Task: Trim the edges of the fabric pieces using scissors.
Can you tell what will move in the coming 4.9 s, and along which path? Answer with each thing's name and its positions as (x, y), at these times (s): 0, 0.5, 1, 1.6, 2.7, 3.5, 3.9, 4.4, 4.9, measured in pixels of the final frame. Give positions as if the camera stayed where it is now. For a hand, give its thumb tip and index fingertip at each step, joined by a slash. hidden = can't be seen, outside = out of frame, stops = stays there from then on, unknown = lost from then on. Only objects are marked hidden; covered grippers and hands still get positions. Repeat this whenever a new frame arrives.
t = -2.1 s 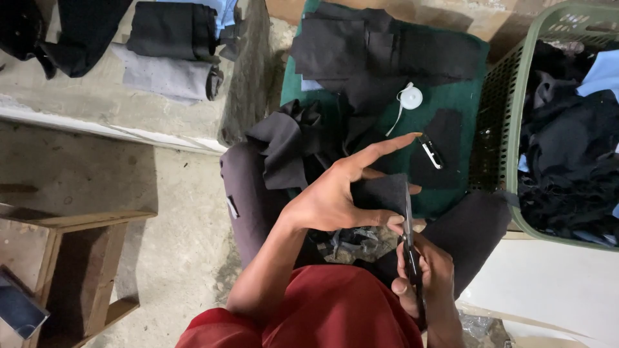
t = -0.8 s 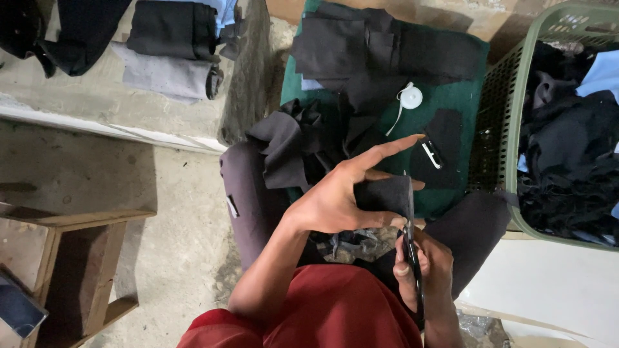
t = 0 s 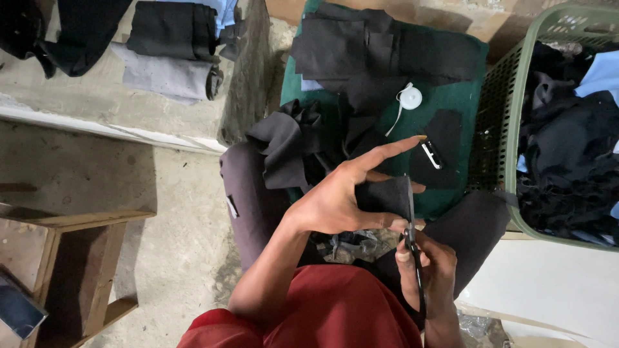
black-handled scissors: (413, 244) (414, 243) (414, 246) (416, 247) (416, 246) (413, 243) (422, 235) (410, 188) (414, 170)
long narrow black fabric strip: (384, 196) (385, 196) (384, 198) (385, 199) (385, 209) (384, 209) (373, 202) (341, 189) (323, 196)
left hand: (407, 230)/(419, 142) (408, 228)/(422, 140) (407, 229)/(422, 142) (407, 230)/(421, 144) (405, 200)/(426, 147) (404, 199)/(423, 147) (390, 191)/(404, 140) (350, 174)/(358, 145) (339, 186)/(347, 155)
right hand: (403, 249)/(396, 251) (399, 244)/(394, 229) (398, 245)/(392, 235) (416, 274)/(389, 238) (413, 270)/(390, 240) (405, 253)/(397, 251) (416, 242)/(395, 229) (398, 196)/(414, 191) (404, 175)/(423, 168)

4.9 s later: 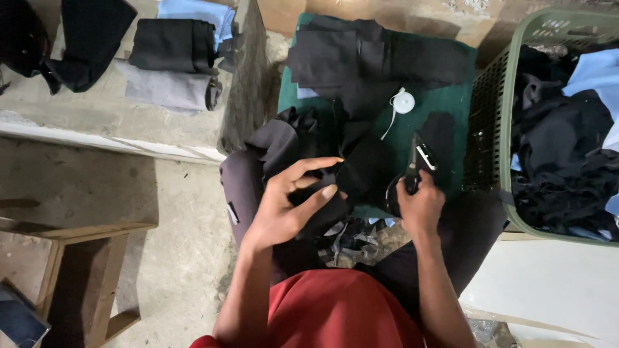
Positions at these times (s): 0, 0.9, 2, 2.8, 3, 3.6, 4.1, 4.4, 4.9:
black-handled scissors: (410, 174) (435, 95) hidden (403, 111) stops
long narrow black fabric strip: (319, 198) (282, 333) outside (540, 132) (539, 133) (557, 166) outside (446, 207) (446, 207)
wide curved black fabric piece: (368, 166) (368, 166) (368, 166) (368, 166) (368, 166) (368, 166) (368, 166) (359, 186) (364, 184)
left hand: (335, 188)/(341, 158) (284, 347)/(307, 304) outside/(583, 3) (472, 15)/(462, 17) (467, 20)/(457, 19) (432, 116)/(440, 95) (394, 138)/(396, 129) (348, 171)/(356, 152) (354, 174)/(348, 157)
right hand: (401, 179)/(418, 171) (416, 98)/(440, 100) (429, 237)/(438, 251) (398, 199)/(409, 204) (402, 198)/(407, 201) (454, 208)/(461, 206) (416, 208)/(429, 203) (366, 206)/(377, 185) (385, 185)/(379, 172)

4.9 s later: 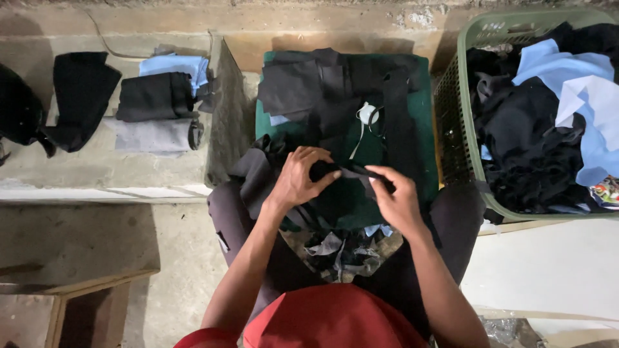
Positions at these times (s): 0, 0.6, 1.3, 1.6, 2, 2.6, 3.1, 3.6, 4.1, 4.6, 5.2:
wide curved black fabric piece: (350, 184) (369, 174) (375, 183) (380, 176) (377, 166) (367, 165) (320, 194) (303, 212) (341, 191) (339, 184) (335, 181)
left hand: (338, 175)/(331, 162) (340, 158)/(336, 175) (330, 212)/(300, 204) (299, 208)/(269, 207) (273, 173)/(257, 186) (276, 167)/(279, 162) (272, 184)/(269, 162) (323, 181)/(331, 164) (328, 184)/(348, 174) (339, 173)/(343, 159) (329, 179)/(335, 162)
right hand: (370, 182)/(361, 171) (411, 155)/(400, 146) (433, 143)/(430, 136) (464, 123)/(461, 116) (492, 117)/(486, 115) (472, 128)/(466, 126) (366, 168)/(364, 164) (324, 199)/(321, 185) (360, 161)/(360, 159) (367, 178)/(367, 173) (355, 190)/(361, 174)

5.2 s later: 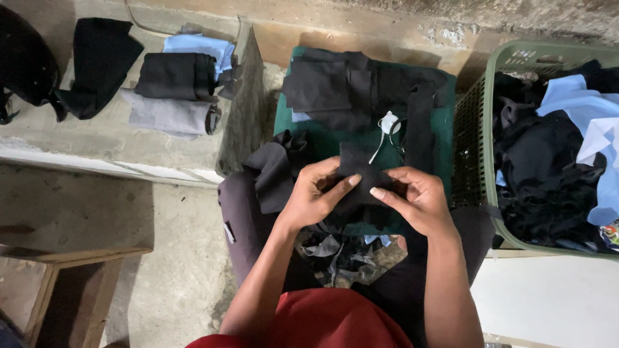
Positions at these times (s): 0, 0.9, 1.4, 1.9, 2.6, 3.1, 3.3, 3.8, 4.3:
wide curved black fabric piece: (365, 182) (348, 144) (331, 144) (321, 151) (327, 175) (338, 175) (340, 178) (361, 200) (383, 203)
left hand: (354, 178)/(364, 163) (312, 96)/(304, 72) (301, 93)/(290, 66) (225, 101)/(215, 110) (247, 170)/(240, 167) (344, 199)/(355, 190) (358, 215)/(359, 196) (363, 216)/(379, 167) (373, 192)/(371, 191)
right hand: (375, 193)/(383, 178) (379, 191)/(378, 165) (352, 216)/(356, 206) (410, 182)/(412, 179) (405, 156)/(413, 152) (352, 181)/(347, 188) (354, 191)/(357, 193) (369, 215)/(366, 215) (410, 208)/(405, 206)

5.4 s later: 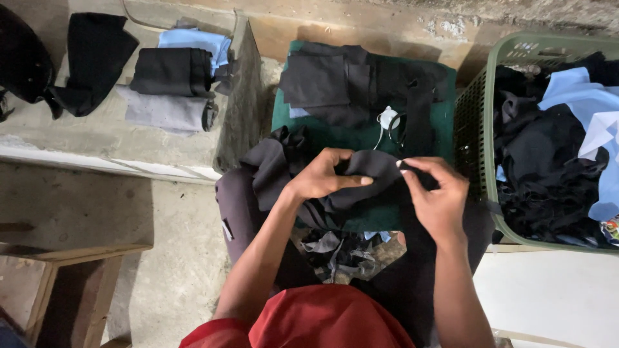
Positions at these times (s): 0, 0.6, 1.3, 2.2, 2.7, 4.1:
wide curved black fabric piece: (368, 177) (357, 180) (349, 180) (338, 177) (342, 173) (352, 170)
left hand: (372, 179)/(361, 179) (365, 163)/(363, 172) (355, 165)/(354, 164) (344, 154)/(347, 144) (332, 142)/(338, 149) (370, 189)/(374, 187)
right hand: (405, 170)/(404, 164) (371, 194)/(368, 186) (375, 185)/(379, 166) (367, 164)/(367, 163) (367, 165)/(371, 170) (381, 165)/(383, 180)

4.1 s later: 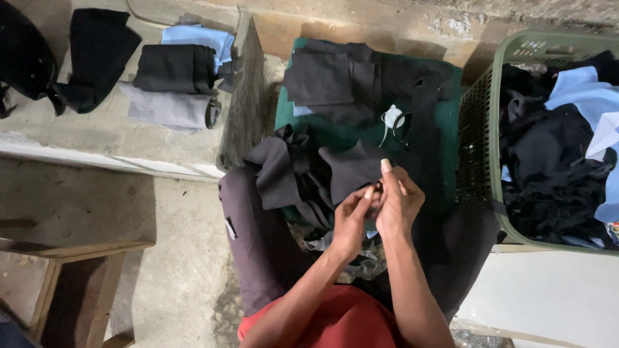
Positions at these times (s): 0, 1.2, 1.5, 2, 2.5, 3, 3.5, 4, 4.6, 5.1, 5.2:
wide curved black fabric piece: (355, 171) (350, 176) (347, 177) (342, 174) (344, 176) (344, 177) (343, 176) stops
round white tape measure: (394, 117) (394, 117) (391, 117) (378, 117) (362, 128) (362, 128) (359, 139) stops
left hand: (373, 191)/(377, 188) (341, 178)/(343, 181) (334, 177)/(338, 174) (336, 184)/(334, 169) (333, 203)/(335, 194) (331, 205)/(333, 195) (331, 201)/(336, 196) (332, 204)/(337, 198) (336, 202)/(340, 196) (331, 191)/(334, 213) (332, 188)/(330, 217)
right hand: (384, 166)/(386, 181) (385, 154)/(388, 150) (381, 147)/(378, 142) (378, 139)/(380, 138) (348, 184)/(346, 184) (363, 191)/(360, 190) (345, 192)/(347, 194) (339, 195)/(338, 199) (338, 196)/(337, 199) (341, 191)/(342, 197) (345, 191)/(346, 195)

